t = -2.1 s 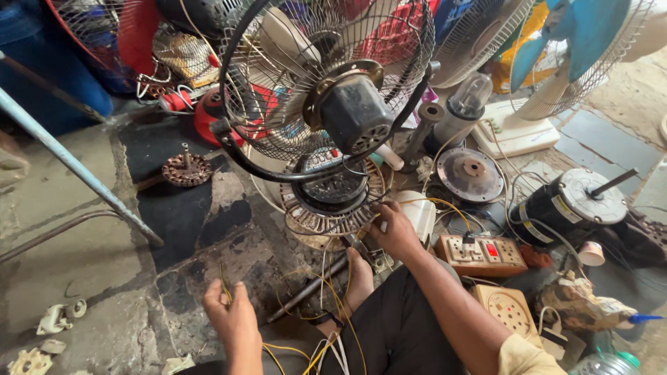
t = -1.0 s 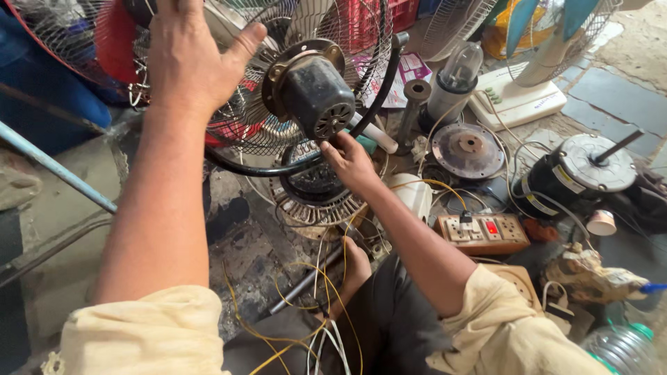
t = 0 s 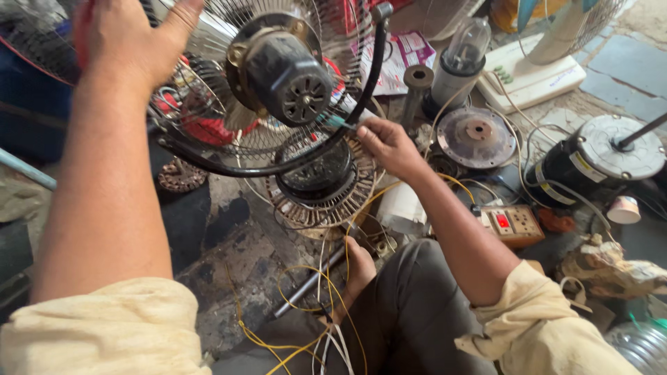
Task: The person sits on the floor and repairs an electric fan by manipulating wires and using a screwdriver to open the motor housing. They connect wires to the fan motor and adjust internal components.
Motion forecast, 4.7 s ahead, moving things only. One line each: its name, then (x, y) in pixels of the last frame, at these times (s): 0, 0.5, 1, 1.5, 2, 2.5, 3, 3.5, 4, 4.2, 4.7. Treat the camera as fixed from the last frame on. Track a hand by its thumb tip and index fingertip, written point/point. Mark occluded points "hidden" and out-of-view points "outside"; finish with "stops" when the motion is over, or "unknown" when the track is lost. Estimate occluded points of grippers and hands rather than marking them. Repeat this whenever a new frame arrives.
black table fan with wire cage: (279, 83) (276, 81) (272, 87) (278, 88) (276, 94) (291, 89) (263, 109) (282, 125) (269, 122) (261, 128) (228, 216)
right hand: (359, 129)/(353, 135) (318, 125)/(311, 124) (319, 133)/(314, 135) (343, 154)/(348, 145) (350, 175)/(363, 153) (390, 100)/(368, 105) (384, 94)/(380, 105) (364, 91)/(359, 103) (331, 100)/(329, 105) (352, 109)/(352, 116) (393, 162)/(395, 162)

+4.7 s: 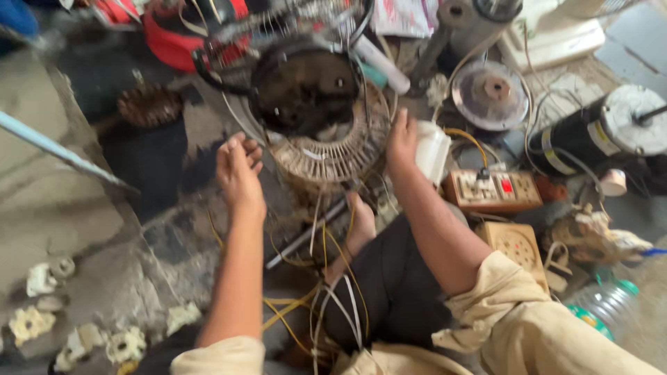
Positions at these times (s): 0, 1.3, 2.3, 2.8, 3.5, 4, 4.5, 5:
yellow-handled screwdriver: hidden hidden hidden outside (458, 194) (360, 219) (323, 228) (350, 191)
left hand: (235, 149)/(241, 144) outside (158, 344)/(150, 350) outside (234, 347)/(226, 328) (240, 346)/(238, 335) (238, 336)/(235, 328) (202, 296)/(199, 285)
right hand: (404, 112)/(403, 114) outside/(325, 364) (353, 314)/(349, 303) (291, 305)/(282, 279) (413, 204)/(413, 198) (361, 260)/(361, 254) (335, 254)/(341, 249) (349, 212)/(360, 199)

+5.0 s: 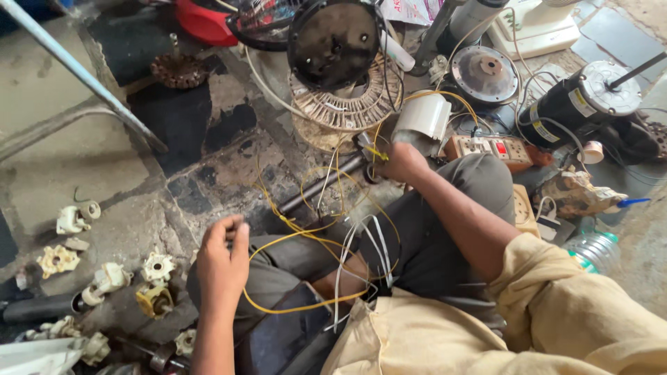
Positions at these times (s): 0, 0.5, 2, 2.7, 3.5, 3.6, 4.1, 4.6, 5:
black table fan with wire cage: (315, 29) (315, 29) (330, 26) (325, 21) (331, 18) (330, 20) (329, 27) stops
yellow-handled screwdriver: (375, 152) (381, 153) (357, 101) (382, 116) (372, 116) (371, 118) (362, 121) (367, 113) (367, 111)
left hand: (247, 228)/(243, 219) (301, 114)/(303, 116) (332, 89)/(316, 75) (324, 82)/(313, 77) (325, 81)/(317, 80) (324, 84)/(315, 83) (321, 88)/(313, 85) stops
right hand: (374, 171)/(383, 161) (380, 163)/(387, 154) (360, 112)/(360, 101) (377, 122)/(377, 113) (372, 127)/(376, 117) (370, 129)/(373, 121) (369, 131)/(368, 121) (374, 125)/(371, 115) (374, 126)/(372, 119)

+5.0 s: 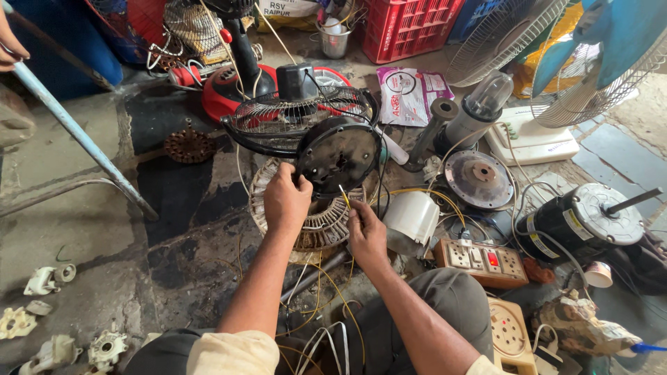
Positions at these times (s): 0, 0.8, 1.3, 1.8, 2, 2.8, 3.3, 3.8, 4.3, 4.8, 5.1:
yellow-handled screwdriver: (346, 198) (336, 128) (338, 123) (333, 112) (329, 114) (325, 108) (361, 114) (358, 98) (363, 100) (389, 113) (383, 109)
left hand: (302, 175)/(293, 171) (308, 164)/(304, 154) (306, 161)/(306, 151) (308, 156)/(299, 151) (311, 154)/(300, 145) (314, 151)/(303, 160) (310, 150)/(304, 157) (307, 149)/(300, 155) (309, 165)/(298, 157) (302, 175)/(297, 164) (305, 190)/(295, 172)
right hand: (352, 213)/(351, 205) (341, 140)/(347, 122) (343, 139)/(349, 120) (339, 131)/(341, 113) (337, 131)/(340, 113) (325, 122)/(335, 112) (357, 136)/(362, 120) (351, 122)/(355, 121) (353, 123)/(362, 118) (374, 123)/(370, 125) (373, 115)/(369, 125)

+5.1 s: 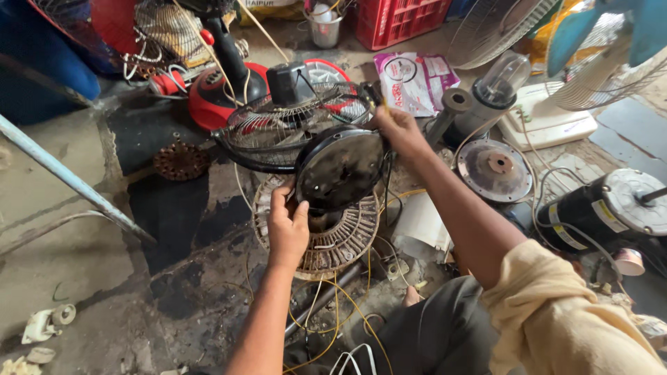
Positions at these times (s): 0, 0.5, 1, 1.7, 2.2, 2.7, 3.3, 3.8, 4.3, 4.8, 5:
yellow-handled screwdriver: (384, 106) (380, 101) (385, 175) (396, 146) (390, 165) (391, 167) (390, 170) (371, 186) (339, 199) stops
left hand: (307, 201)/(295, 183) (306, 211)/(290, 170) (320, 197)/(297, 173) (319, 202)/(295, 170) (322, 201)/(293, 176) (325, 204)/(298, 176) (324, 205)/(297, 177) (321, 204)/(302, 180) (321, 187)/(305, 161) (328, 184)/(309, 158) (326, 184)/(310, 158)
right hand: (374, 114)/(370, 125) (372, 112)/(379, 110) (374, 183)/(380, 177) (386, 144)/(383, 151) (378, 163)/(375, 157) (378, 166)/(379, 170) (376, 168)/(378, 174) (372, 202)/(374, 177) (338, 208)/(342, 192) (337, 204)/(339, 193) (338, 202)/(340, 188)

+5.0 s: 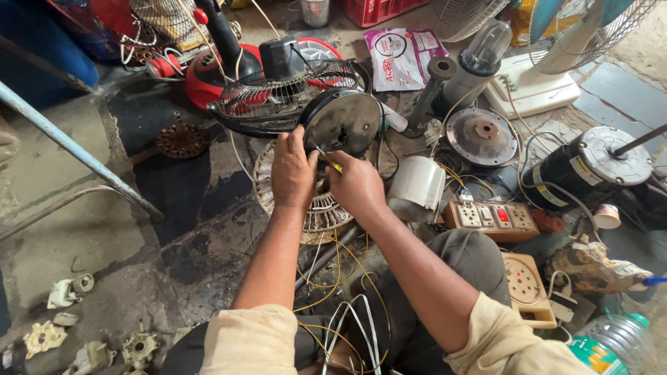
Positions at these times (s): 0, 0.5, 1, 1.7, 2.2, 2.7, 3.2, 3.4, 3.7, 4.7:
yellow-handled screwdriver: (331, 162) (327, 153) (331, 159) (375, 151) (377, 140) (376, 140) (370, 130) (371, 133) (372, 135) (376, 140)
left hand: (317, 152)/(300, 126) (312, 151)/(302, 125) (312, 148)/(311, 133) (316, 145)/(315, 142) (320, 144)/(314, 138) (284, 168)/(285, 164) (305, 171)/(299, 170) (309, 173)/(300, 168) stops
right hand: (329, 169)/(330, 157) (331, 160)/(332, 157) (334, 162)/(337, 154) (369, 158)/(371, 144) (381, 150)/(381, 142) (380, 148)/(379, 141) (380, 146)/(378, 134) (376, 137)/(379, 134) (378, 140)/(383, 135) (378, 150)/(383, 138)

